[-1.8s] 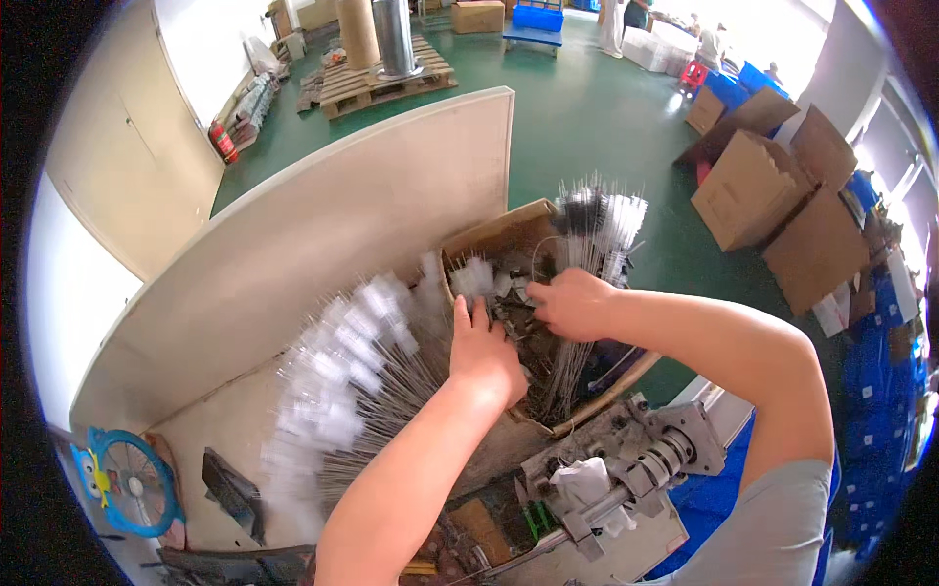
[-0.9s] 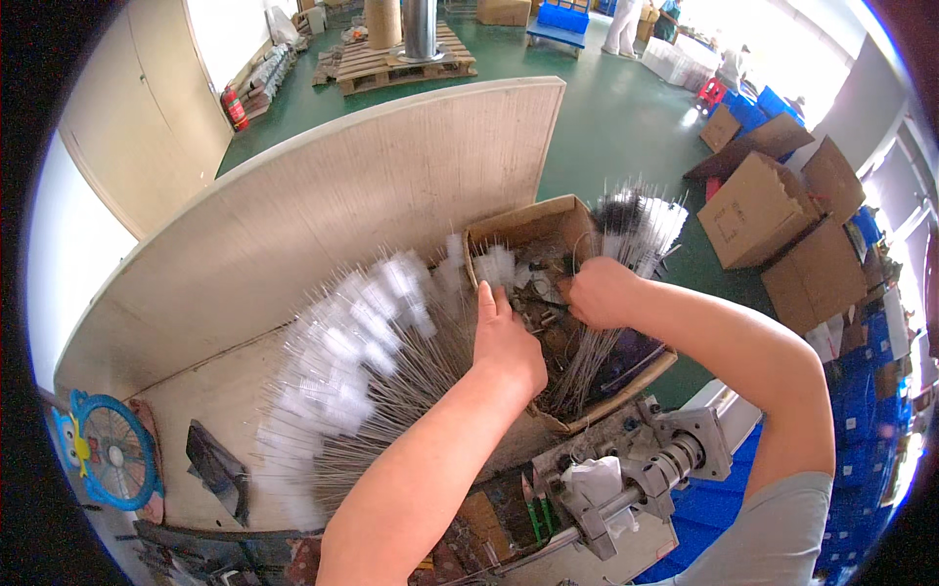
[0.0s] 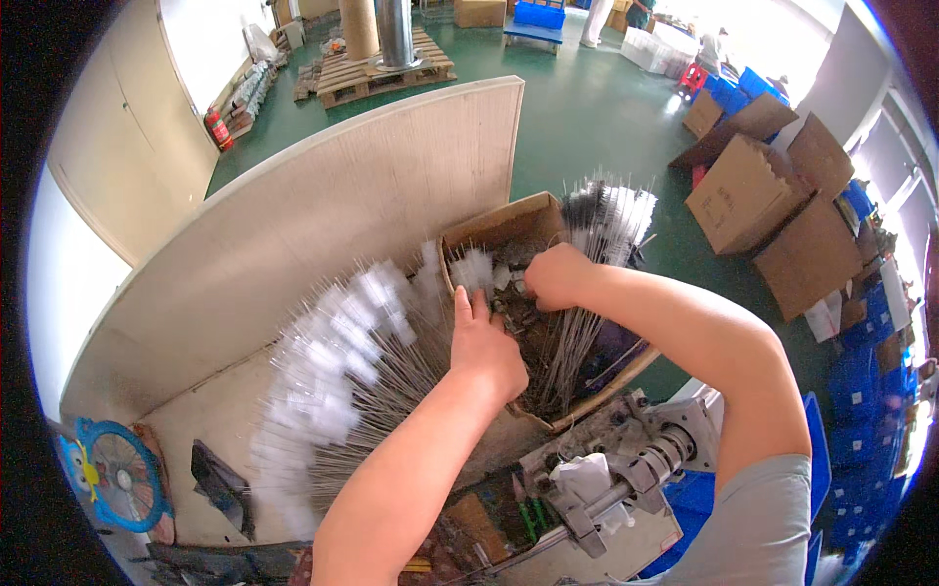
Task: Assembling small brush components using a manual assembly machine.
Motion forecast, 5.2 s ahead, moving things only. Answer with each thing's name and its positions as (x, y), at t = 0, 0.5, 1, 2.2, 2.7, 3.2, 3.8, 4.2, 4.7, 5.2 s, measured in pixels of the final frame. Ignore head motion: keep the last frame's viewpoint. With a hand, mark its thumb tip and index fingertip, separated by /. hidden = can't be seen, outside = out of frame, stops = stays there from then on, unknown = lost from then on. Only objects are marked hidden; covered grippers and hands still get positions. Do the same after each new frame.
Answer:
small thin metal pin: hidden hidden hidden hidden outside outside (335, 555) (298, 539) stops
left hand: (508, 357)/(499, 333) (506, 359)/(497, 339) (507, 359)/(499, 337) (520, 342)/(514, 319) outside outside/(308, 583) (301, 548)/(297, 532) (302, 559)/(290, 542) (312, 562)/(293, 539) (305, 546)/(302, 535)
right hand: (546, 303)/(549, 291) (541, 307)/(542, 301) (547, 304)/(551, 301) (542, 317)/(540, 315) outside outside/(388, 585) (344, 555)/(346, 546) (303, 542)/(300, 532) (304, 549)/(294, 541) (305, 538)/(303, 530)

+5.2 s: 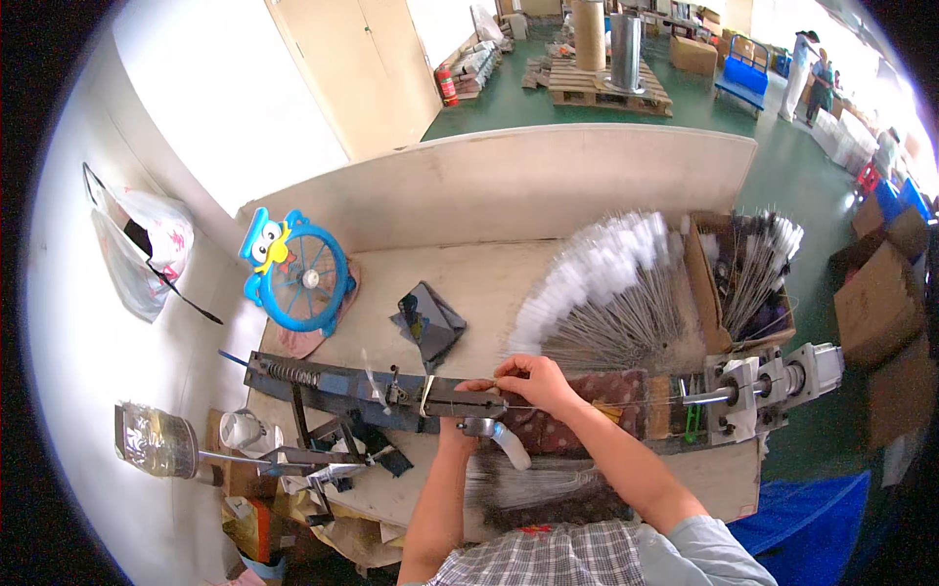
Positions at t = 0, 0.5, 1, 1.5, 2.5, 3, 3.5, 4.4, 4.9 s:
small thin metal pin: (493, 381) (507, 379) hidden hidden hidden hidden hidden (506, 396) (497, 387)
left hand: (485, 392)/(485, 384) (485, 388)/(484, 386) (501, 393)/(496, 389) (487, 397)/(486, 383) (482, 412)/(478, 393) (480, 421)/(480, 403) (487, 426)/(487, 408) (460, 391)/(459, 371) (458, 387)/(468, 367)
right hand: (504, 378)/(503, 373) (517, 383)/(511, 376) (517, 389)/(516, 383) (514, 382)/(515, 367) (498, 408)/(489, 393) (500, 412)/(498, 393) (509, 403)/(508, 389) (505, 403)/(501, 393) (502, 398)/(497, 387)

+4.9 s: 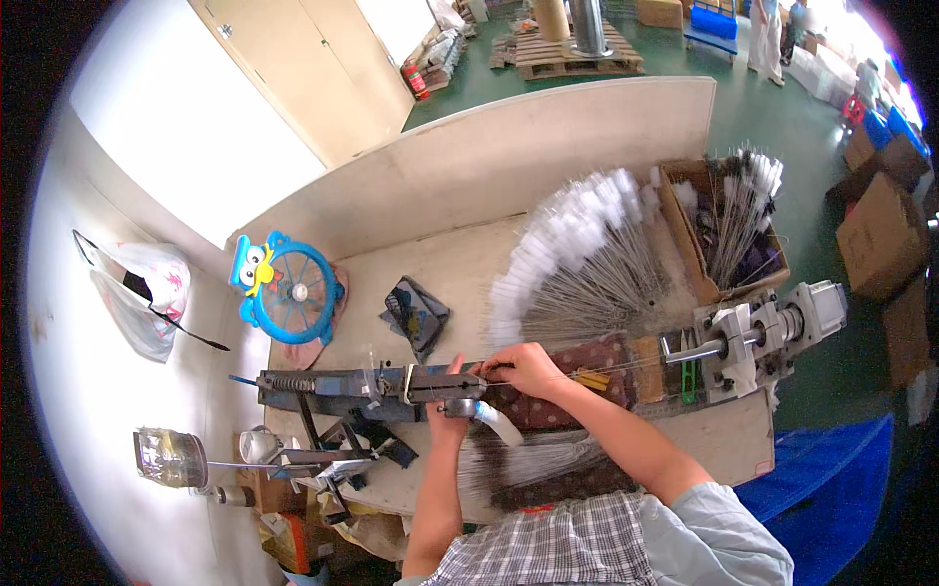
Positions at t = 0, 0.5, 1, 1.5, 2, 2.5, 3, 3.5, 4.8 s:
left hand: (448, 374)/(457, 352) (497, 379)/(472, 338) (502, 380)/(476, 336) (499, 384)/(479, 343) (501, 384)/(487, 352) (490, 376)/(480, 352) (486, 373)/(476, 356) (482, 374)/(476, 361) (475, 379)/(469, 361)
right hand: (492, 379)/(486, 368) (494, 367)/(487, 359) (514, 375)/(495, 376) (515, 376)/(482, 368) (518, 377)/(493, 375) (517, 370)/(508, 363) (497, 363)/(504, 356) (501, 360)/(495, 351) (491, 374)/(476, 332)

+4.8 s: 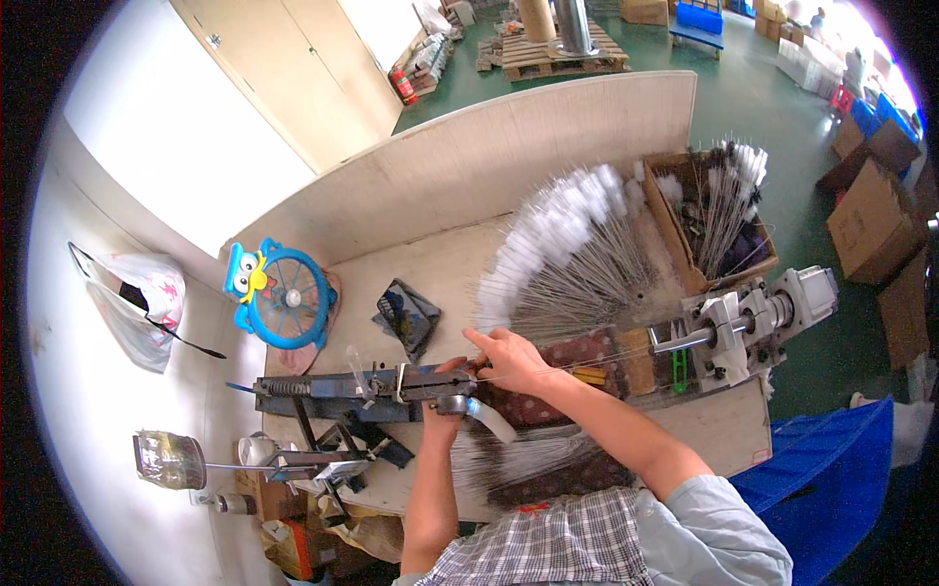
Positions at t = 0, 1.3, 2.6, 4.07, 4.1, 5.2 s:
left hand: (467, 378)/(461, 360) (476, 368)/(469, 367) (478, 362)/(463, 357) (466, 365)/(461, 359) (466, 365)/(461, 359) (470, 372)/(464, 358)
right hand: (482, 373)/(466, 331) (501, 376)/(503, 361) (509, 365)/(498, 352) (489, 369)/(488, 362) (490, 369)/(488, 363) (539, 377)/(532, 357)

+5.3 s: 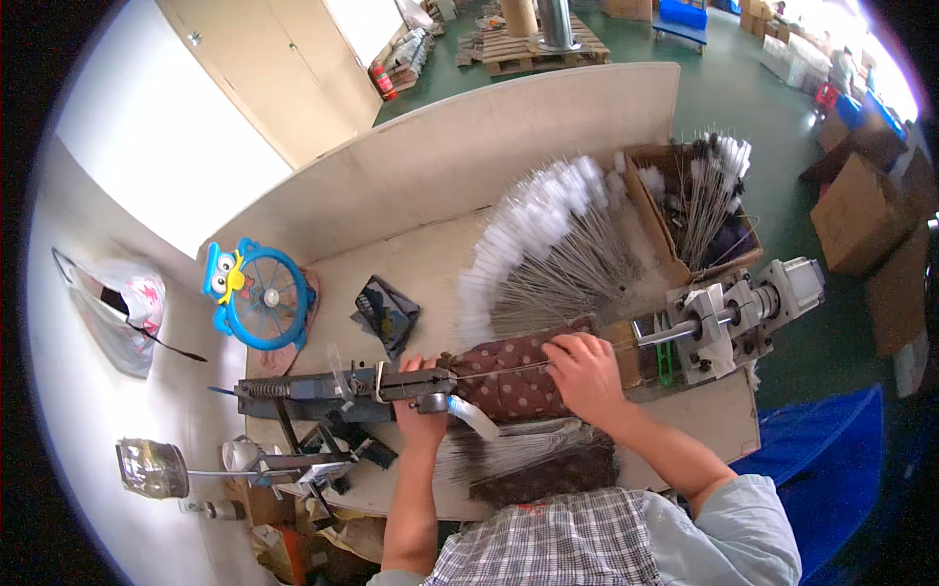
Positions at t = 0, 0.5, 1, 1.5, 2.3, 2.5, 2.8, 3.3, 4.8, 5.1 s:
small yellow clip: hidden hidden (560, 364) (557, 365) (555, 381) (540, 359) (558, 357) (464, 357) hidden hidden
white bristle tuft on a wire stem: hidden hidden hidden hidden (407, 437) (509, 376) (538, 368) (479, 372) stops
left hand: (441, 377)/(434, 363) (405, 458)/(405, 451) (374, 484)/(379, 479) (372, 458)/(388, 451) (420, 443)/(431, 443) (524, 382)/(537, 386) (543, 371)/(554, 370) (487, 379)/(497, 381) (479, 382)/(487, 380) (479, 385)/(486, 380)
right hand: (550, 371)/(547, 348) (571, 363)/(582, 350) (568, 369)/(571, 356) (569, 369)/(566, 355) (575, 374)/(562, 364) (559, 356)/(554, 342) (570, 357)/(566, 344) (499, 364)/(498, 353) (507, 385)/(492, 363) (502, 386)/(492, 360)

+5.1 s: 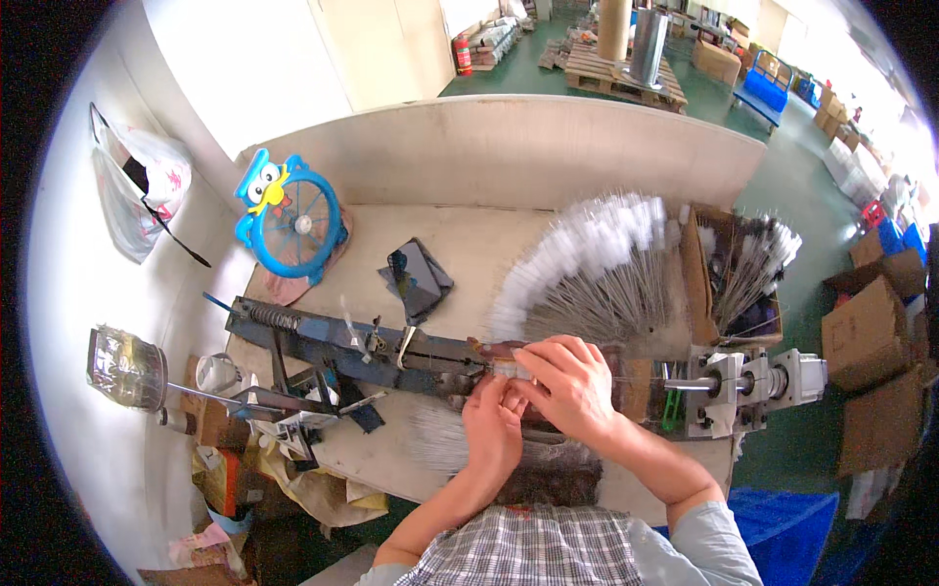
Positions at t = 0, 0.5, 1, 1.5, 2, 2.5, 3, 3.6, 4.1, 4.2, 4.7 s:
white-handled clamp lever: (489, 408) (489, 408) (489, 408) (489, 408) (489, 408) (489, 408) (489, 408) (489, 408) (502, 398) (461, 396) (437, 406)
left hand: (498, 379)/(505, 376) (508, 378)/(506, 373) (476, 373)/(504, 360) (457, 378)/(510, 362) (375, 392)/(361, 373) (369, 364)/(364, 337) (355, 428)/(347, 411) (279, 448)/(298, 451) (514, 396)/(524, 397) (442, 373)/(474, 383) (569, 451)/(581, 454)
right hand: (523, 386)/(524, 358) (529, 387)/(525, 365) (536, 389)/(535, 361) (560, 397)/(558, 379) (548, 439)/(547, 425) (553, 446)/(552, 437) (564, 436)/(562, 427) (571, 442)/(578, 435) (600, 433)/(592, 419) (600, 442)/(591, 426) (735, 362)/(732, 332)

